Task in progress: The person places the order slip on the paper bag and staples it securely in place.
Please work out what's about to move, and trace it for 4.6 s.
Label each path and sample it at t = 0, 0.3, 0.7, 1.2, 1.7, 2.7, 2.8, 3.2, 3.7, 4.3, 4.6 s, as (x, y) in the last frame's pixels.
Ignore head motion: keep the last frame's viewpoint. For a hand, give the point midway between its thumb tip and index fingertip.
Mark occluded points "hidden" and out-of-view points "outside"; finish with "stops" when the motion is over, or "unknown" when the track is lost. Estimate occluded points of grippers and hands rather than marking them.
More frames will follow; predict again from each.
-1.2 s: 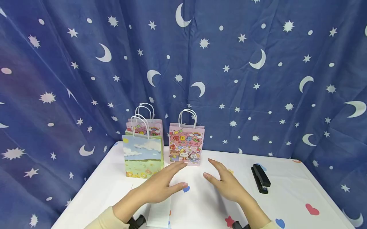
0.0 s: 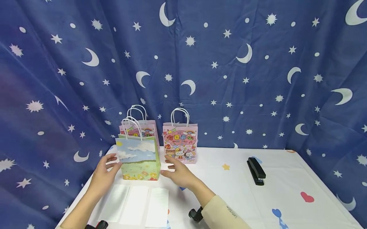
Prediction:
paper bag with meadow and sky print: (139, 158) (139, 158) (138, 159) (138, 157) (151, 156) (192, 170) (195, 172) (199, 177) (197, 177) stops
left hand: (119, 158) (122, 157) (122, 157) (122, 155) (131, 155) (174, 167) (176, 169) (181, 176) (178, 173) (179, 160) (180, 161)
right hand: (162, 163) (160, 163) (157, 164) (154, 164) (169, 159) (210, 173) (213, 174) (218, 176) (218, 170) (213, 160) (214, 163)

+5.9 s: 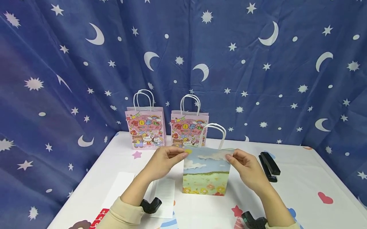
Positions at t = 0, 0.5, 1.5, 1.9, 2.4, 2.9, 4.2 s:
white order slip: (163, 197) (163, 197) (164, 198) (170, 195) (177, 187) (197, 175) (211, 171)
left hand: (187, 154) (171, 172) (160, 182) (165, 179) (175, 172) (186, 160) (202, 153)
right hand: (225, 158) (225, 160) (225, 160) (225, 161) (225, 161) (225, 161) (218, 161)

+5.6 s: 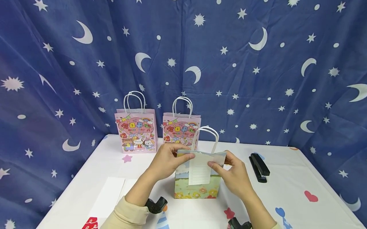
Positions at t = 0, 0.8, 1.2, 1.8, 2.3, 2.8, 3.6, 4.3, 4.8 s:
black stapler: (259, 167) (259, 167) (259, 167) (258, 167) (254, 165) (249, 149) (258, 143) (236, 155) (217, 149)
right hand: (211, 161) (239, 149) (259, 153) (263, 162) (256, 160) (253, 149) (251, 146) (226, 155) (207, 151)

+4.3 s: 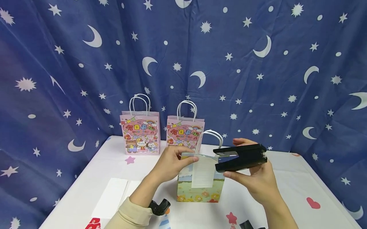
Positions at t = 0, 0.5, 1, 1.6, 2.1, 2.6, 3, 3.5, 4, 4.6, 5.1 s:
black stapler: (241, 158) (222, 151) (215, 148) stops
left hand: (197, 158) (197, 158) (197, 159) (199, 158) (198, 158) (204, 160) (205, 161) (205, 160) (206, 159) (204, 159) (202, 157)
right hand: (231, 158) (212, 154) (216, 147) (207, 158) stops

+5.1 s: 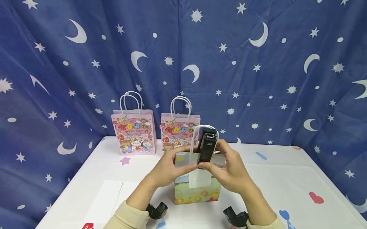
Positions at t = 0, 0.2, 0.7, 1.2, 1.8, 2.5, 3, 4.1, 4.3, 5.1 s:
black stapler: (207, 147) (207, 148) (215, 145) (237, 135) (249, 130) (251, 140) (250, 152) (252, 164) stops
left hand: (197, 156) (193, 152) (192, 153) (192, 152) (192, 151) (192, 152) (192, 152) (192, 152) (192, 152) (188, 157)
right hand: (202, 156) (203, 154) (212, 148) (233, 139) (251, 127) (255, 137) (252, 149) (255, 159) (255, 159) (242, 150)

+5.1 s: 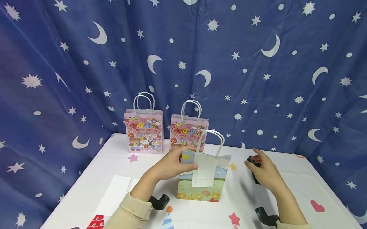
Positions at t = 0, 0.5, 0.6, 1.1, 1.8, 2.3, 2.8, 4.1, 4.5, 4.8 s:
paper bag with meadow and sky print: (202, 177) (203, 177) (203, 177) (203, 177) (215, 160) (230, 152) (232, 150) (230, 145) stops
white order slip: (204, 170) (204, 171) (204, 172) (205, 171) (217, 153) (231, 146) (233, 144) (232, 139) stops
left hand: (197, 158) (186, 163) (185, 164) (183, 173) (194, 154) (207, 151) (210, 151) (212, 152) (193, 153) (175, 147)
right hand: (248, 154) (228, 171) (226, 174) (223, 180) (236, 161) (248, 154) (249, 156) (244, 154) (227, 156) (210, 155)

